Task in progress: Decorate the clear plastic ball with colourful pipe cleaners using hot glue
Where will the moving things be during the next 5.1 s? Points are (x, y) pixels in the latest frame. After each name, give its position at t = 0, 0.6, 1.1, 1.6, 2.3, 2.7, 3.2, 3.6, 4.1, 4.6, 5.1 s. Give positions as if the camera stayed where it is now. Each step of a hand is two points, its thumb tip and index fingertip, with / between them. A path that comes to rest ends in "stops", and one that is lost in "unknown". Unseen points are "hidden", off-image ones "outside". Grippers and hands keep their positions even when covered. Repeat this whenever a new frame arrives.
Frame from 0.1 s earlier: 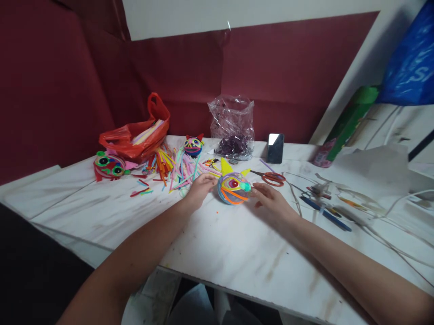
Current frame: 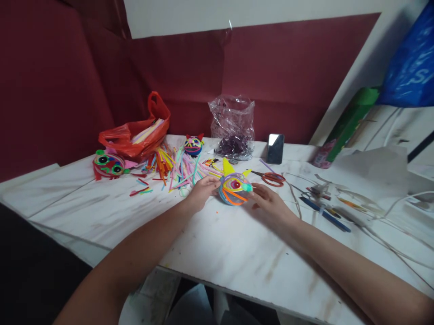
left hand: (223, 182)/(219, 182) (228, 187)/(222, 186) (228, 189)/(223, 188) (226, 189)/(224, 191) (223, 184)/(223, 192) (218, 186)/(221, 189) (217, 181)/(219, 187) (226, 189)/(220, 192) (228, 191)/(220, 191) (227, 196)/(220, 186) (223, 194)/(218, 181)
right hand: (247, 191)/(247, 186) (248, 191)/(245, 187) (248, 191)/(244, 188) (249, 190)/(244, 187) (248, 191)/(245, 187) (249, 191)/(245, 188) (249, 190)/(246, 188) (249, 191)/(245, 187) (248, 192)/(245, 187) (243, 198)/(247, 187) (242, 202)/(244, 186)

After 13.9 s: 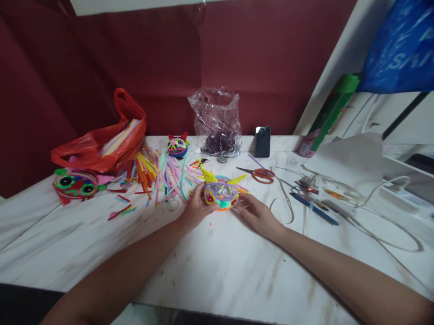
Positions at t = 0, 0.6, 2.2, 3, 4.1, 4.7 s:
left hand: (219, 204)/(209, 183) (220, 205)/(210, 184) (227, 227)/(227, 227) (227, 231)/(224, 236) stops
right hand: (237, 207)/(235, 197) (239, 208)/(236, 198) (237, 228)/(241, 234) (230, 236)/(226, 239) (238, 235)/(223, 236) (237, 239)/(225, 238)

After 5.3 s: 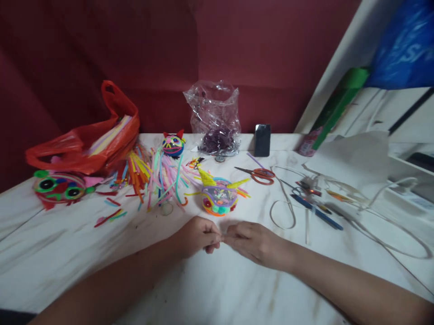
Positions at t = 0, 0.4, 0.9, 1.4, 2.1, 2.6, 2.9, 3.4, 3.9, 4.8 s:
left hand: (222, 239)/(218, 246) (221, 241)/(217, 244) (223, 243)/(219, 246) (213, 235)/(210, 239) (220, 228)/(215, 237) (145, 174)/(149, 174) (167, 185)/(168, 187) (174, 180)/(177, 184) (183, 183)/(184, 185) (185, 182)/(188, 183)
right hand: (235, 248)/(221, 244) (235, 248)/(220, 243) (236, 248)/(218, 243) (239, 237)/(243, 243) (237, 237)/(233, 240) (237, 236)/(243, 241) (237, 235)/(240, 242) (234, 238)/(236, 243) (233, 239)/(233, 244) (233, 240)/(231, 243)

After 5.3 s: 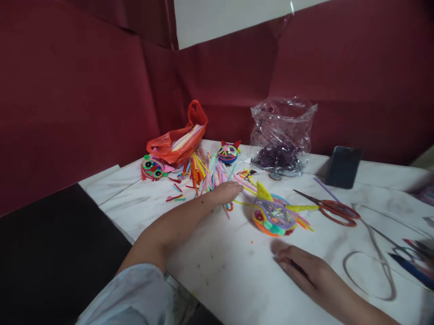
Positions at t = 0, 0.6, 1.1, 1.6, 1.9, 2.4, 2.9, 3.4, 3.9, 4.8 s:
mint green pipe cleaner: (231, 174) (231, 174) (231, 174) (231, 174) (231, 174) (231, 174) (231, 174) (231, 174) (231, 174) (220, 162)
left hand: (237, 193)/(239, 195) (192, 166)/(196, 165) (201, 178)/(206, 180) (200, 169)/(200, 173) (194, 168)/(197, 168) (183, 177)/(187, 176) (179, 173)/(177, 170) (181, 172)/(180, 172) (216, 178)/(215, 183) (214, 175)/(215, 174)
right hand: (282, 264)/(278, 263) (282, 267)/(277, 265) (282, 263)/(278, 264) (283, 263)/(279, 264) (281, 267)/(277, 264) (281, 271)/(275, 259) (282, 273)/(274, 257) (282, 270)/(276, 261) (283, 266)/(278, 265) (285, 260)/(288, 269)

